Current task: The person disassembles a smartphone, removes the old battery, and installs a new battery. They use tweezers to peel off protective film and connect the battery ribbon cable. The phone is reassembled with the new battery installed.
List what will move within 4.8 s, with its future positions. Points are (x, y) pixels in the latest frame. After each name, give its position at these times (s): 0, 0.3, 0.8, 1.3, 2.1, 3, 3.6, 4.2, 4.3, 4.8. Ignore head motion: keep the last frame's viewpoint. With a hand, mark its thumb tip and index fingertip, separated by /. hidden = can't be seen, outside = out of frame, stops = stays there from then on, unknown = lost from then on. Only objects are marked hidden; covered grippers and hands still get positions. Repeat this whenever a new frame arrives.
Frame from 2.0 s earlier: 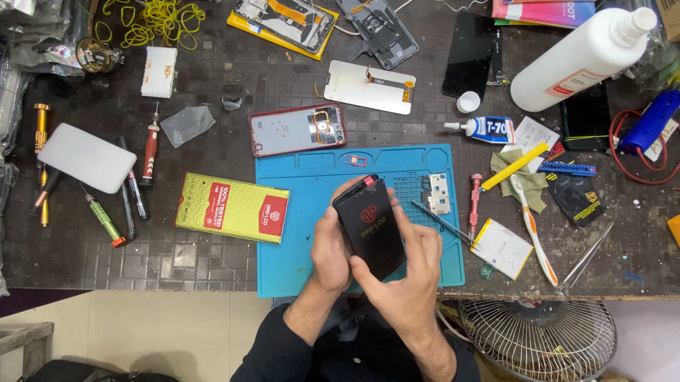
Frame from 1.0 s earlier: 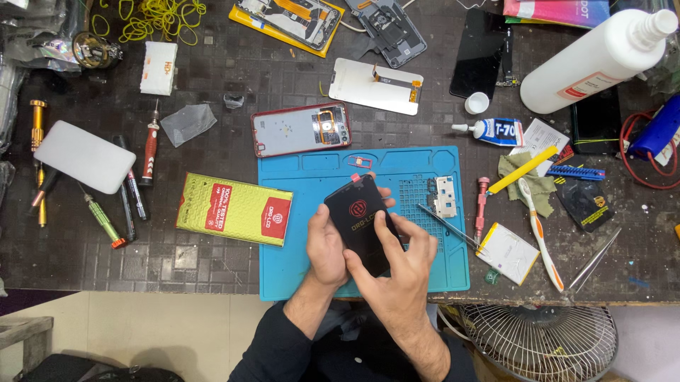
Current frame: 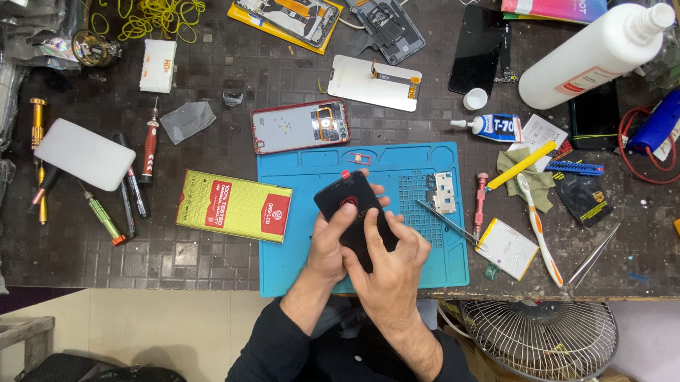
opened black smartphone: (355, 223) (353, 223) (344, 234) (374, 230) (362, 226) stops
left hand: (350, 206)/(363, 175) (346, 206)/(348, 176) (326, 218)/(327, 187) (347, 202)/(374, 177) (328, 189)/(376, 175) (327, 195)/(376, 177) (320, 202)/(366, 174) (319, 209)/(358, 178) stops
right hand: (342, 250)/(371, 213) (375, 254)/(389, 231) (377, 269)/(383, 267) (368, 280)/(384, 274) (366, 242)/(374, 207) (376, 220)/(389, 207) (370, 227)/(375, 213) (363, 222)/(367, 210) stops

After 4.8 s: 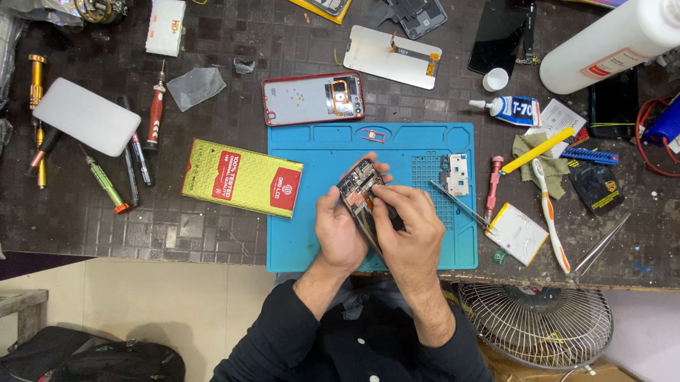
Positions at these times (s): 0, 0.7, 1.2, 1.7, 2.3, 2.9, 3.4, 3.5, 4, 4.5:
left hand: (332, 186)/(371, 157) (333, 186)/(371, 157) (335, 185)/(373, 158) (330, 184)/(376, 157) (327, 180)/(376, 153) (324, 179)/(378, 154) (360, 181)/(368, 154) (367, 182)/(369, 156) (361, 181)/(370, 153) (343, 177)/(348, 143)
right hand: (377, 202)/(377, 187) (377, 202)/(377, 187) (375, 201)/(373, 187) (383, 210)/(382, 189) (377, 220)/(374, 189) (378, 229)/(396, 192) (407, 226)/(407, 206) (408, 227)/(407, 205) (422, 217)/(411, 200) (429, 227)/(416, 200)

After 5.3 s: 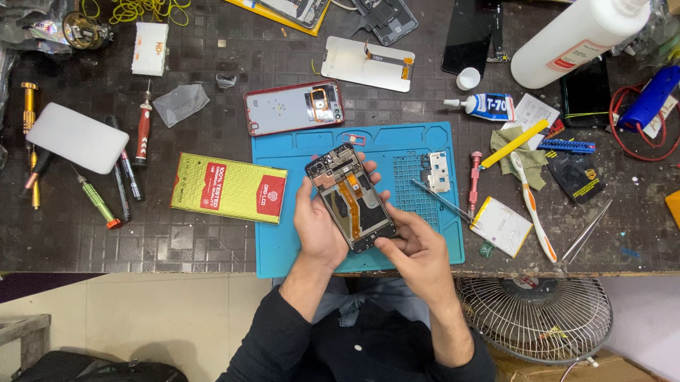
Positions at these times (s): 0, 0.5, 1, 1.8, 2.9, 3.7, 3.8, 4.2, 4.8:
opened black smartphone: (351, 198) (346, 201) (334, 197) (326, 196) stops
white phone battery with yellow edges: (500, 226) (502, 226) (511, 239) (435, 239) (382, 242) (385, 226) stops
silver metal tweezers: (586, 232) (586, 232) (586, 232) (586, 232) (586, 232) (586, 232) (589, 231) (598, 228) (423, 251)
small green square piece: (486, 249) (484, 247) (482, 246) hidden hidden hidden hidden (355, 223) (355, 223)
left hand: (307, 175)/(356, 155) (338, 175)/(354, 167) (342, 177)/(329, 161) (400, 228)/(388, 205) (366, 221)/(362, 227) (374, 223)/(363, 203) (375, 228)/(362, 206) (371, 251)/(365, 231) (367, 254)/(363, 235)
right hand: (378, 241)/(384, 207) (488, 237)/(519, 207) (509, 233)/(536, 228) (455, 233)/(447, 230) (406, 229)/(402, 238) (521, 212)/(530, 201) (551, 222)/(562, 210) (598, 227)/(614, 226) (408, 254)/(407, 229)

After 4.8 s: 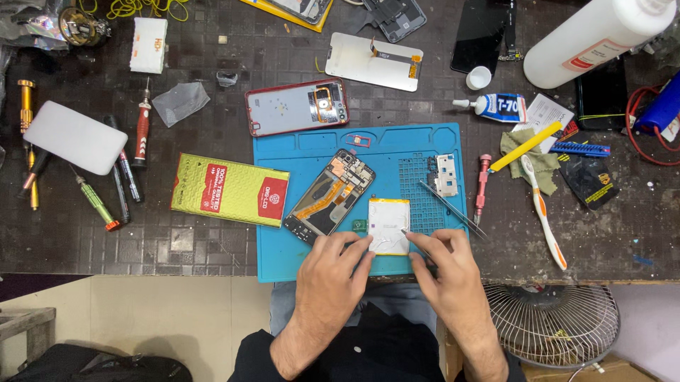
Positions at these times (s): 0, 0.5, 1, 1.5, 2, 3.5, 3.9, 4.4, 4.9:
silver metal tweezers: (427, 257) (415, 254) (408, 251) hidden hidden hidden hidden (394, 218) (393, 225)
left hand: (370, 257)/(367, 238) (369, 256)/(364, 240) (372, 268)/(375, 239) (360, 273)/(371, 239) (367, 273)/(373, 236) stops
right hand: (412, 258)/(411, 233) (401, 257)/(397, 238) (412, 261)/(395, 240) (419, 256)/(391, 236) (417, 256)/(400, 239) (395, 233)/(380, 212) (397, 233)/(380, 208) (402, 227)/(390, 207) (398, 226)/(393, 214)

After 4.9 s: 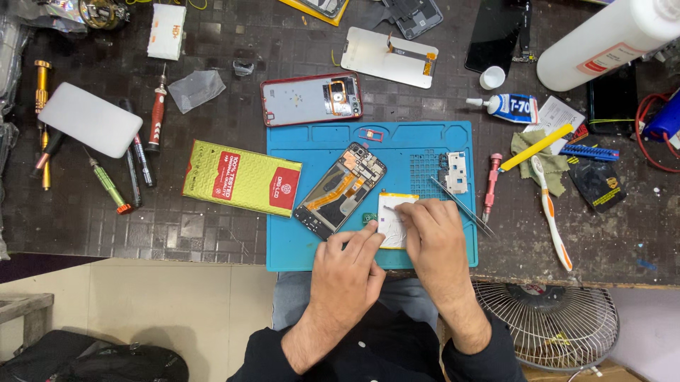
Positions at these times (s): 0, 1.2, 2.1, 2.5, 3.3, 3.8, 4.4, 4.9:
silver metal tweezers: (404, 215) hidden (421, 213) (418, 216) (419, 223) (420, 227) hidden hidden
left hand: (374, 264)/(380, 233) (372, 264)/(377, 234) (380, 266)/(391, 236) (390, 263)/(402, 229) (389, 265)/(403, 231) (389, 264)/(404, 230) (388, 264)/(402, 230) (390, 264)/(399, 241)
right hand: (406, 218)/(402, 206) (407, 241)/(396, 227) (424, 221)/(419, 207) (423, 223)/(415, 210) (422, 215)/(411, 204) (427, 228)/(417, 219) (424, 204)/(412, 193) (401, 219)/(390, 204)

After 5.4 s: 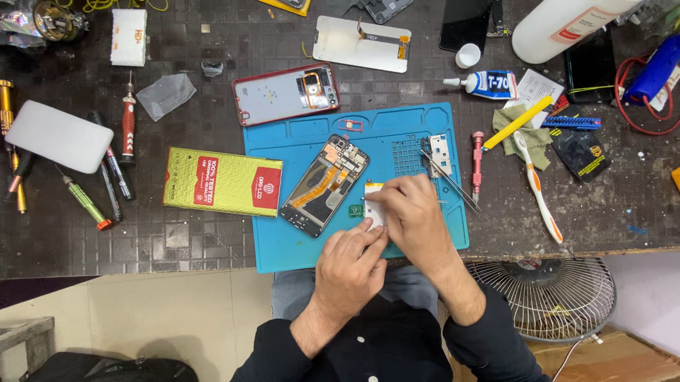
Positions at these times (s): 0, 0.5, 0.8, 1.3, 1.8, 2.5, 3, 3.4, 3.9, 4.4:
white phone battery with yellow edges: (379, 210) (379, 208) (385, 210) (398, 217) (390, 220) (387, 210) stops
silver metal tweezers: hidden hidden hidden hidden (458, 248) (402, 203) (399, 187) (403, 203) (402, 180) (389, 198)
left hand: (376, 254)/(385, 230) (376, 253)/(385, 232) (384, 249)/(383, 227) (384, 244)/(360, 216) (369, 211)/(373, 187) (380, 219)/(381, 198) (377, 221)/(381, 198) (377, 225)/(381, 200) (378, 219)/(379, 202) (375, 219)/(375, 209)
right hand: (383, 208)/(371, 196) (391, 196)/(376, 182) (412, 201)/(405, 184) (418, 207)/(426, 212) (446, 250)/(452, 242) (408, 207)/(404, 197) (410, 191)/(402, 183) (411, 205)/(407, 198) (407, 184)/(404, 176) (394, 205)/(386, 192)

